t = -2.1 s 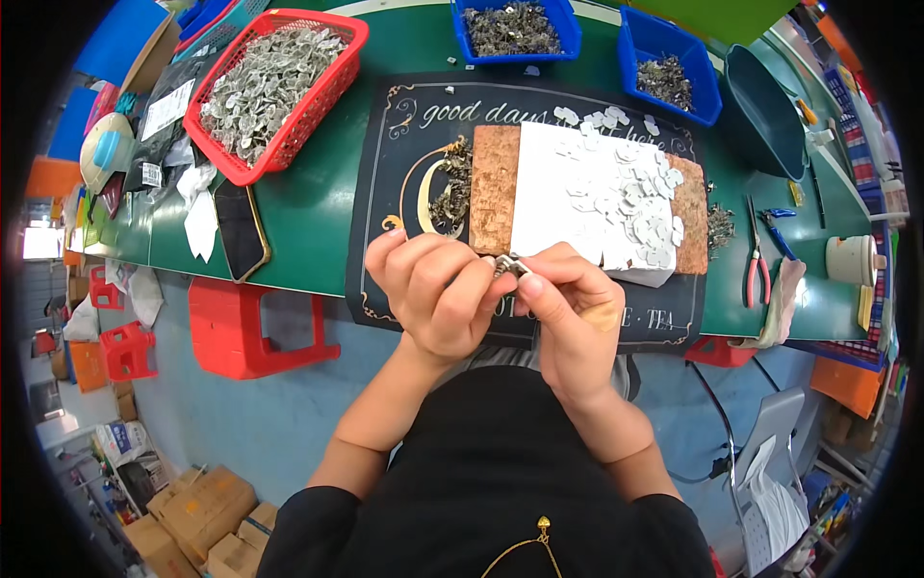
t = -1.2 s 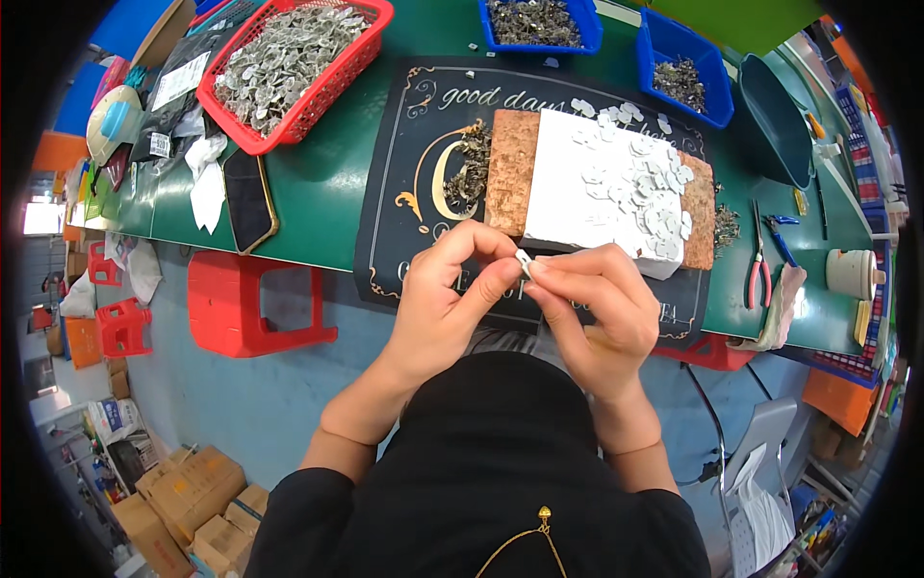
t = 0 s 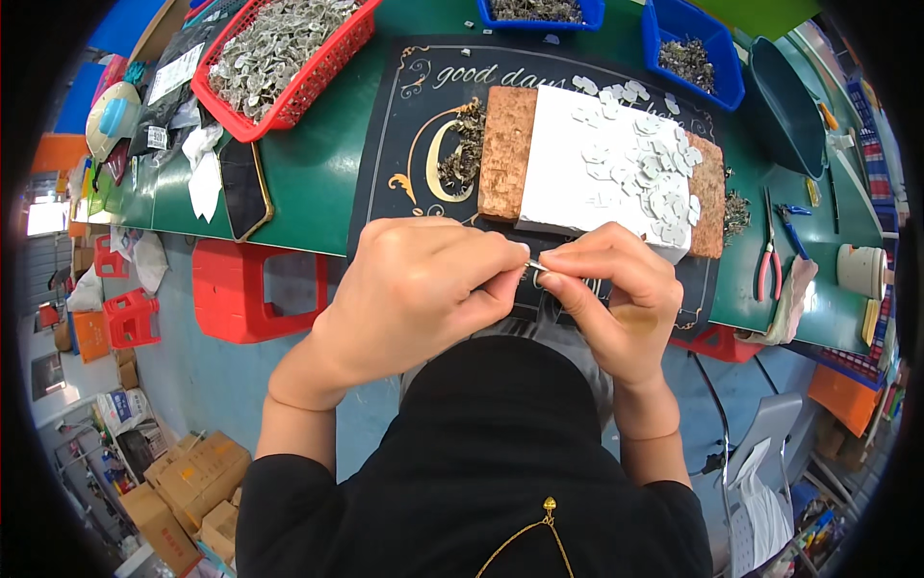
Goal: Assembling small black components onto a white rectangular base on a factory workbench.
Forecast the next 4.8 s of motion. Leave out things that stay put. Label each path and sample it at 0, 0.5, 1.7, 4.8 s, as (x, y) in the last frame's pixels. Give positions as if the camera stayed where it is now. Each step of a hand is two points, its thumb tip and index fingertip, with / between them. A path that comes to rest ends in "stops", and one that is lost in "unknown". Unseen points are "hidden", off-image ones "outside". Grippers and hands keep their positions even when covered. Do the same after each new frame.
small white plate with metal clip: (536, 264) (551, 259) (550, 232) hidden
left hand: (494, 268)/(511, 254) (517, 286)/(515, 244) (539, 239)/(540, 204) (331, 435)/(331, 440)
right hand: (546, 276)/(549, 257) (561, 270)/(562, 254) (566, 238)/(567, 225) (754, 203)/(754, 183)

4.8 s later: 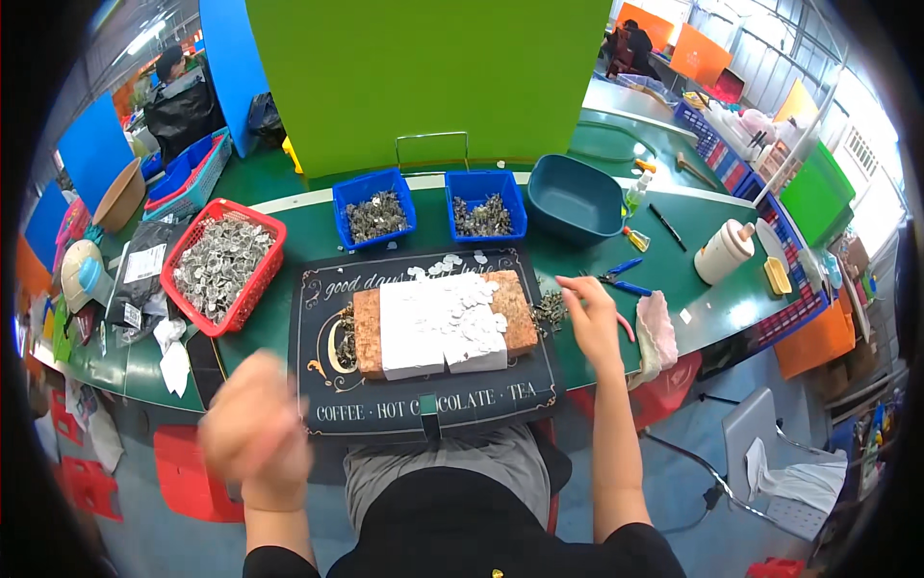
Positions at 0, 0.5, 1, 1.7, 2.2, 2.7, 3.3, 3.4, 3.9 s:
small white plate: hidden hidden (418, 336) (420, 366) (407, 381) (403, 398) (408, 381) (406, 380) (401, 369)
small metal clip: hidden (553, 280) (478, 332) (424, 370) (411, 384) hidden hidden hidden hidden
left hand: (281, 439)/(281, 436) (411, 311)/(412, 294) (409, 339)/(402, 332) (415, 382)/(409, 367) (404, 389)/(398, 376) (393, 405)/(387, 399) (408, 388)/(394, 344) (408, 385)/(395, 342) (385, 368)/(382, 335)
right hand: (567, 289)/(562, 275) (551, 290)/(554, 282) (477, 342)/(477, 316) (428, 373)/(423, 354) (419, 392)/(413, 371) (405, 411)/(407, 395) (424, 381)/(418, 375) (422, 380)/(415, 374) (416, 372)/(410, 365)

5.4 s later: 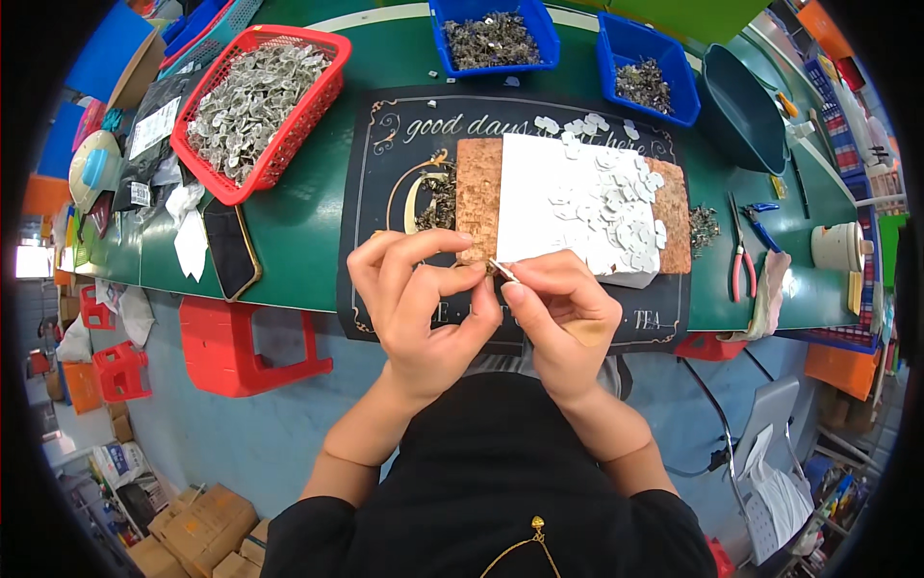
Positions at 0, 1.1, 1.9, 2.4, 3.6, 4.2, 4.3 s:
left hand: (478, 281)/(474, 276) (505, 279)/(498, 237) (503, 286)/(489, 251) (508, 272)/(497, 238) (264, 142)/(258, 125) (536, 165)/(528, 149) (536, 177)/(530, 162)
right hand: (507, 288)/(513, 269) (531, 284)/(530, 271) (526, 287)/(528, 275) (523, 277)/(527, 266) (695, 224)/(696, 202) (679, 240)/(678, 212) (672, 244)/(670, 216)

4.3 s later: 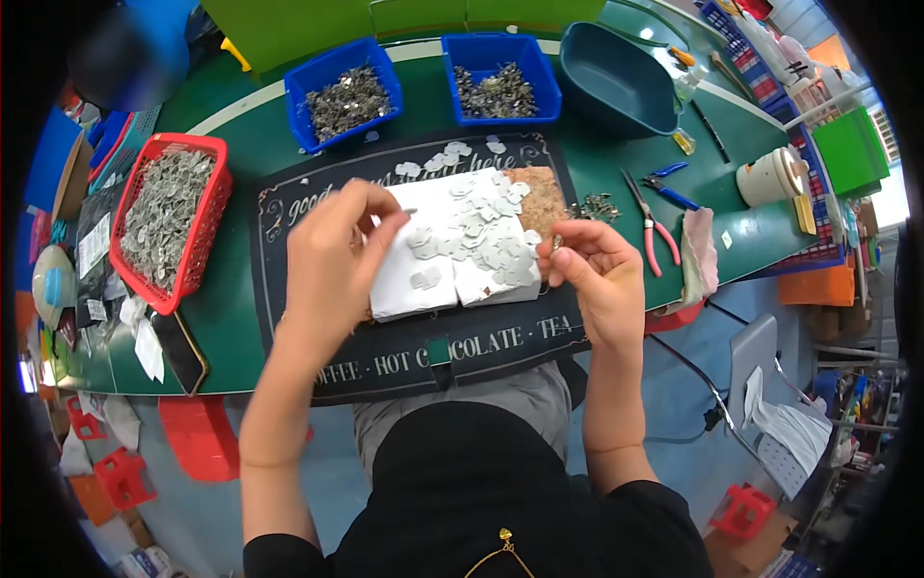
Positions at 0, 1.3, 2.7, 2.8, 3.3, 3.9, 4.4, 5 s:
small white plate: (409, 211) (424, 312) (415, 315) (418, 314) (413, 322) (408, 334) (409, 316) (405, 324)
small metal clip: (556, 243) (434, 314) (422, 317) (424, 314) (417, 325) (413, 338) hidden hidden
left hand: (396, 229)/(386, 217) (415, 329)/(408, 305) (410, 329)/(402, 312) (410, 331)/(403, 314) (406, 340)/(398, 324) (404, 340)/(395, 334) (412, 317)/(394, 271) (319, 271)/(319, 249)
right hand: (553, 248)/(546, 220) (435, 328)/(434, 299) (438, 317)/(430, 305) (438, 318)/(431, 305) (435, 327)/(425, 315) (415, 351)/(415, 335) (430, 318)/(418, 316) (419, 327)/(417, 319)

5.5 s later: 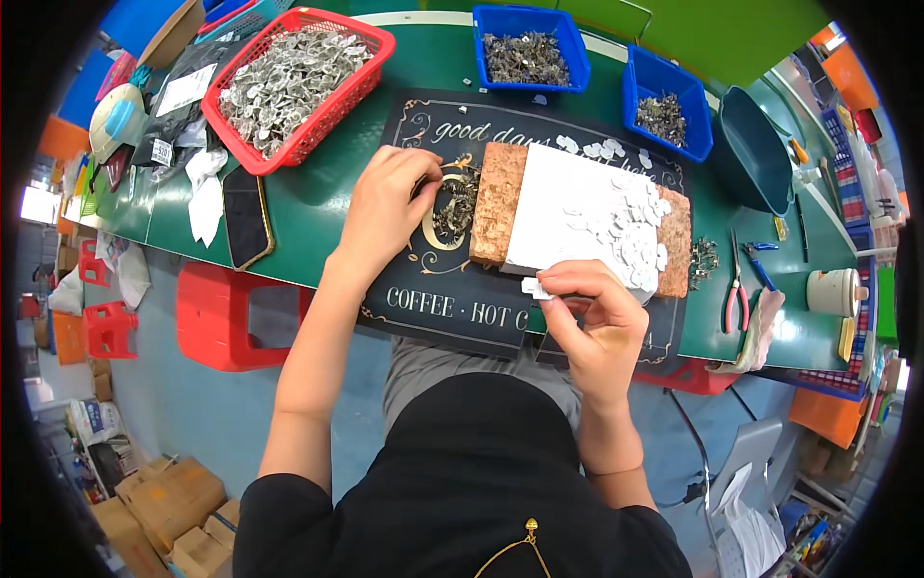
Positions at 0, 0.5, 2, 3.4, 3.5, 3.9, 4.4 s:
small white plate: (536, 288) (528, 293) (512, 303) (525, 271) (525, 268) (524, 284) hidden
left hand: (435, 184)/(433, 177) (429, 184)/(439, 169) (501, 308)/(494, 290) (513, 267)/(516, 234) (513, 263)/(515, 230) (508, 282)/(514, 261) (321, 110)/(322, 90)
right hand: (546, 301)/(545, 280) (532, 307)/(535, 289) (516, 322)/(522, 305) (538, 282)/(541, 272) (537, 277)/(541, 268) (539, 295)/(543, 277) (715, 279)/(722, 261)

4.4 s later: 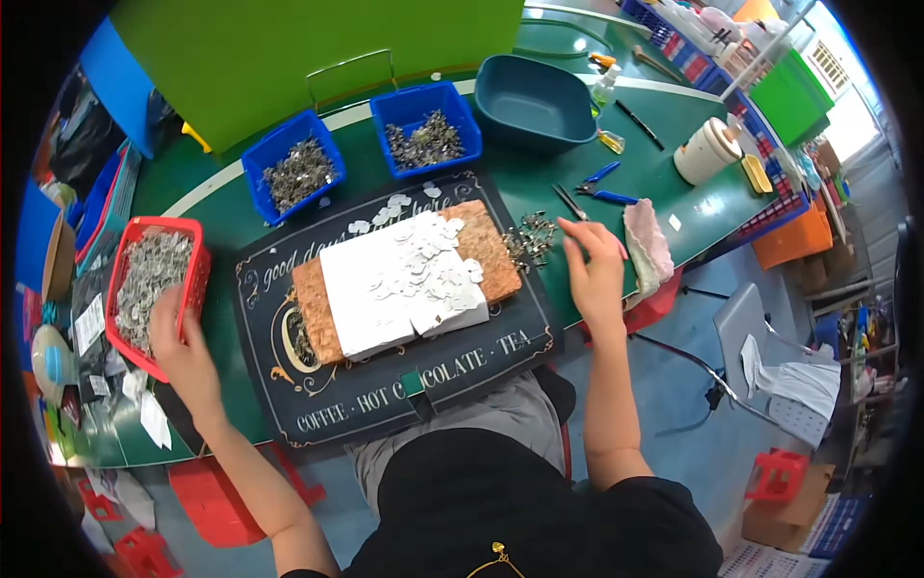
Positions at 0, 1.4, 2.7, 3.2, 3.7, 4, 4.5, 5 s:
small white plate: hidden (383, 252) (398, 366) (394, 361) (198, 396) (386, 350) (410, 335) (397, 345)
small metal clip: hidden (501, 256) hidden (437, 334) (427, 344) (420, 350) (423, 340) (401, 351)
left hand: (182, 309)/(175, 292) (379, 266)/(378, 247) (385, 374)/(374, 366) (381, 380)/(365, 369) (223, 397)/(218, 398) (385, 361)/(372, 353) (399, 349)/(387, 332) (385, 365)/(381, 350)
right hand: (567, 239)/(563, 219) (506, 263)/(497, 243) (413, 345)/(405, 335) (445, 325)/(437, 313) (437, 329)/(423, 322) (424, 355)/(408, 341) (427, 346)/(425, 324) (409, 348)/(422, 322)

